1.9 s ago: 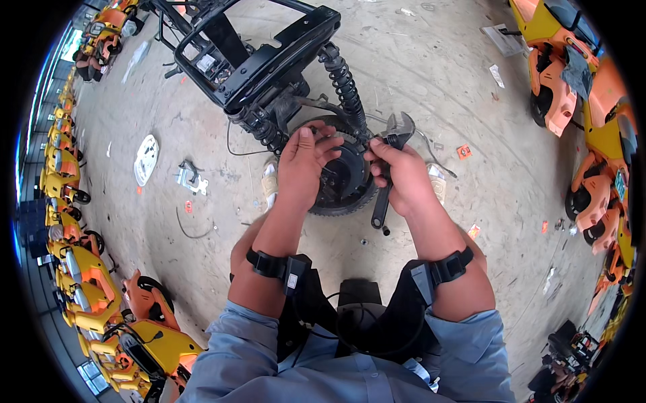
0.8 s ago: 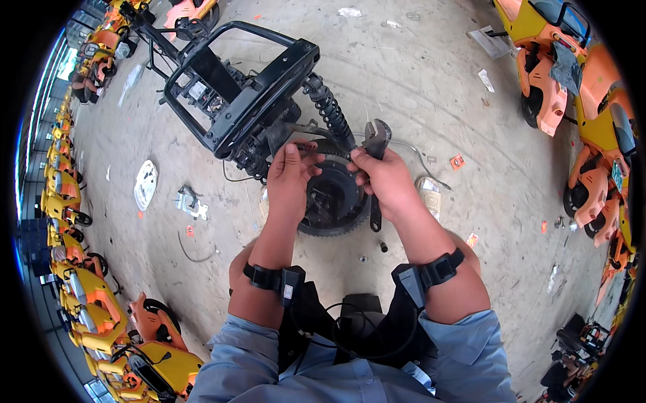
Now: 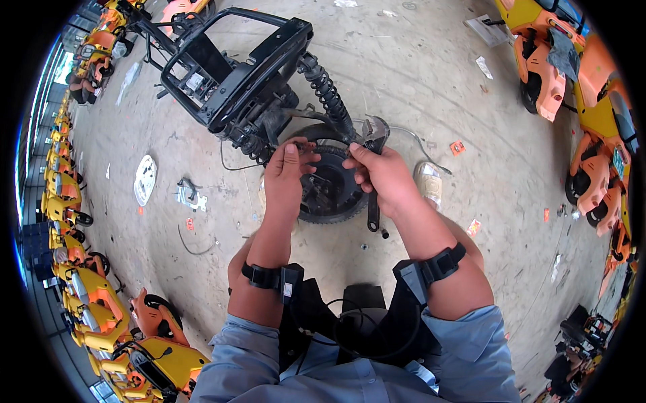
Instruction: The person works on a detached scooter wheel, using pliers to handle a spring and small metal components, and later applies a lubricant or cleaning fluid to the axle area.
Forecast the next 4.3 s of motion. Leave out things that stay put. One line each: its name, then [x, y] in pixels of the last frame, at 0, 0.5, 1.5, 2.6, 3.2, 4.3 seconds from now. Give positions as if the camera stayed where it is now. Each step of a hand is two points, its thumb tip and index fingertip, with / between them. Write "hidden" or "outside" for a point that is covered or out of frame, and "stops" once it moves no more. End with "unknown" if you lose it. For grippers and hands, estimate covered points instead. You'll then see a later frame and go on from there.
adjustable wrench: [373, 172] [379, 171] [377, 178] [386, 161] [379, 189] [382, 177]
thin metal coil spring: [306, 147] [313, 150] stops
left hand: [289, 145]/[304, 140] [299, 145]/[311, 143] [297, 148]/[311, 141] [301, 149]/[312, 146] stops
right hand: [354, 146]/[352, 155] [357, 148]/[356, 156] [353, 150]/[354, 166] [355, 152]/[357, 151] [359, 148]/[358, 172] [355, 145]/[358, 169]

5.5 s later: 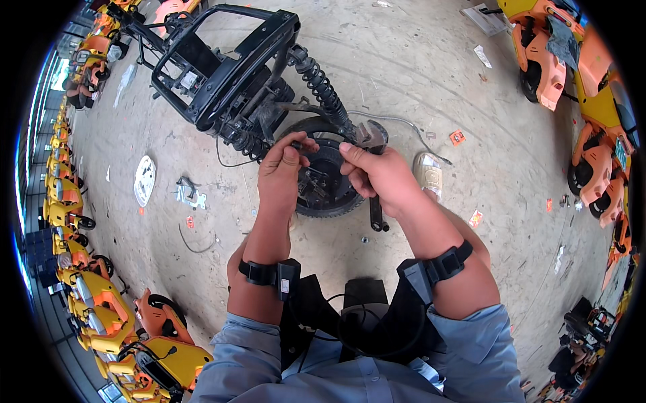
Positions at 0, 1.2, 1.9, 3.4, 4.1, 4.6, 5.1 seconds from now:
adjustable wrench: [373, 173] [367, 171] [362, 163] [366, 156] [367, 165] [363, 169] [350, 172]
small dark metal nut: [296, 144] [289, 134] hidden [298, 143] [285, 152] [282, 137] hidden
left hand: [291, 148]/[302, 134] [287, 140]/[293, 125] [254, 139]/[284, 124] [254, 139]/[286, 122] [253, 141]/[283, 124] [274, 140]/[286, 124] [242, 151]/[253, 152]
right hand: [344, 144]/[348, 169] [341, 139]/[341, 154] [328, 148]/[331, 155] [341, 157]/[346, 157] [337, 159]/[341, 162] [334, 156]/[337, 163] [327, 147]/[334, 157]

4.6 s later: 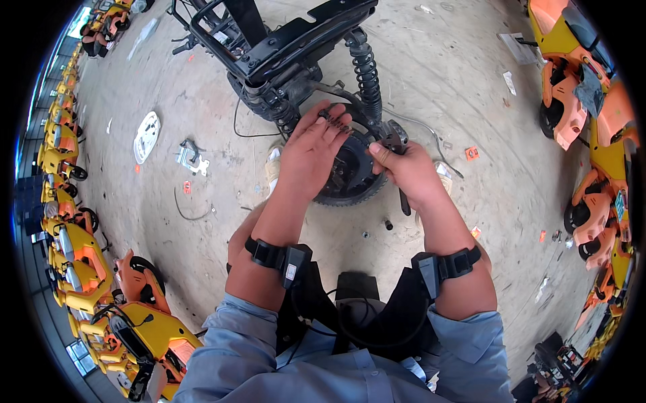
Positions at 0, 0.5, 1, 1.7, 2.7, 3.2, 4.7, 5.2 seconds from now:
adjustable wrench: [398, 165] [385, 165] [380, 156] hidden [346, 160] [351, 204] [371, 232] [382, 250]
scooter wheel with hub motor: [342, 158] [342, 158] [342, 158] [342, 158] [342, 158] [342, 158] [356, 189] [361, 214]
black stripped scooter frame: [271, 40] [271, 40] [271, 40] [263, 59] [267, 68] [267, 66] [275, 74] [276, 94]
left hand: [315, 116]/[329, 103] [276, 120]/[288, 124] [293, 125]/[288, 116] [300, 127]/[291, 118] [305, 127]/[288, 118] [306, 135]/[277, 112] [295, 132]/[266, 114] [299, 131]/[273, 110]
right hand: [373, 147]/[372, 154] [367, 135]/[369, 147] [369, 167]/[377, 164] [351, 169]/[356, 167] [344, 167]/[351, 163] [342, 186]/[343, 190] [361, 221]/[360, 220] [372, 235]/[370, 240]

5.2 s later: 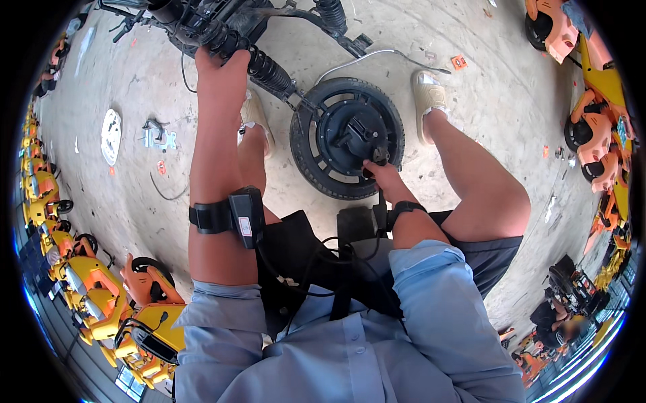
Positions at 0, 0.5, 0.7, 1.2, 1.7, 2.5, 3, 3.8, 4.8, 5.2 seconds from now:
adjustable wrench: [380, 175] [374, 167] [374, 161] [367, 152] [361, 143] [446, 109] [418, 115] [431, 85] [414, 129] [399, 156]
scooter wheel with hub motor: [347, 138] [350, 146] [358, 143] [361, 146] [365, 162] [385, 142] [382, 133] [370, 97] [359, 97] [345, 96]
thin metal coil spring: hidden [289, 175] [298, 190] [316, 222] [330, 233] [348, 193] [341, 185] [338, 164] hidden hidden
left hand: [244, 50]/[212, 42] [288, 121]/[292, 132] [321, 158]/[312, 180] [334, 171]/[334, 187] [335, 171]/[338, 189] [339, 123]/[352, 140] [317, 118]/[343, 128] [299, 112]/[327, 110] [344, 90]/[323, 82] [336, 106]/[316, 91]
right hand: [365, 160]/[364, 167] [360, 153]/[360, 165] [359, 151]/[360, 162] [352, 146]/[355, 157] [349, 140]/[353, 151] [445, 124]/[451, 120] [422, 127]/[428, 124] [440, 98]/[434, 93] [400, 115]/[403, 121] [386, 132]/[385, 142]

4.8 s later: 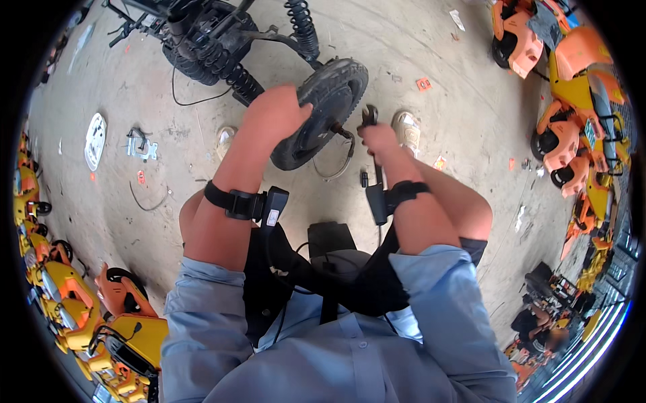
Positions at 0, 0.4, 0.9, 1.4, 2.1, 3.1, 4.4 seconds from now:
adjustable wrench: [373, 143] [360, 168] [381, 131] [352, 167] [346, 165] [352, 178] [374, 156]
thin metal coil spring: hidden hidden [268, 166] hidden hidden hidden [317, 148]
left hand: [308, 107]/[290, 101] [300, 120]/[283, 108] [291, 121]/[275, 107] [301, 115]/[282, 96] [296, 113]/[279, 96] [284, 88]/[285, 93] [323, 97]/[337, 86]
right hand: [361, 131]/[363, 137] [347, 147]/[347, 157] [373, 124]/[382, 125] [342, 144]/[349, 146] [341, 143]/[349, 142] [344, 158]/[347, 164] [356, 130]/[355, 141]

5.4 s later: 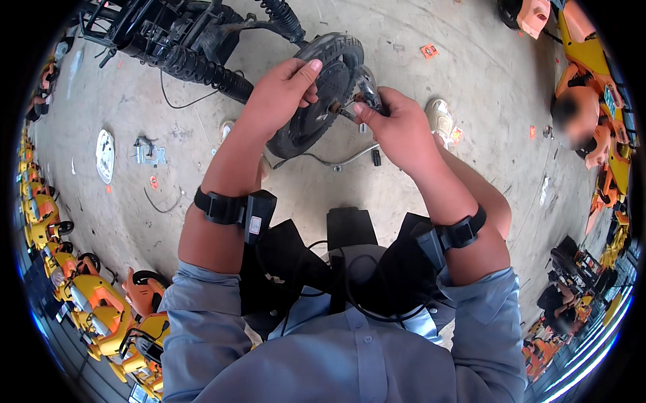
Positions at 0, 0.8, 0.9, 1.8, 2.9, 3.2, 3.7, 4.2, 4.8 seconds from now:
adjustable wrench: [378, 106] [373, 95] [376, 94] [410, 77] [380, 92] [384, 96] [381, 99] [375, 93] [381, 86]
thin metal coil spring: hidden [329, 105] [331, 103] [363, 55] [339, 76] [342, 76] [334, 71] [325, 72] [327, 83]
left hand: [319, 61]/[318, 83] [270, 58]/[281, 68] [272, 56]/[282, 66] [220, 40]/[234, 46] [292, 71]/[298, 66] [296, 78]/[304, 74] [303, 71]/[310, 71] [291, 73]/[298, 70] [299, 85]/[303, 84]
right hand: [357, 109]/[364, 108] [340, 88]/[341, 96] [342, 88]/[341, 95] [385, 66]/[380, 72] [355, 78]/[353, 87] [364, 80]/[360, 88] [366, 73]/[361, 78] [353, 77]/[352, 79] [350, 80]/[355, 76]

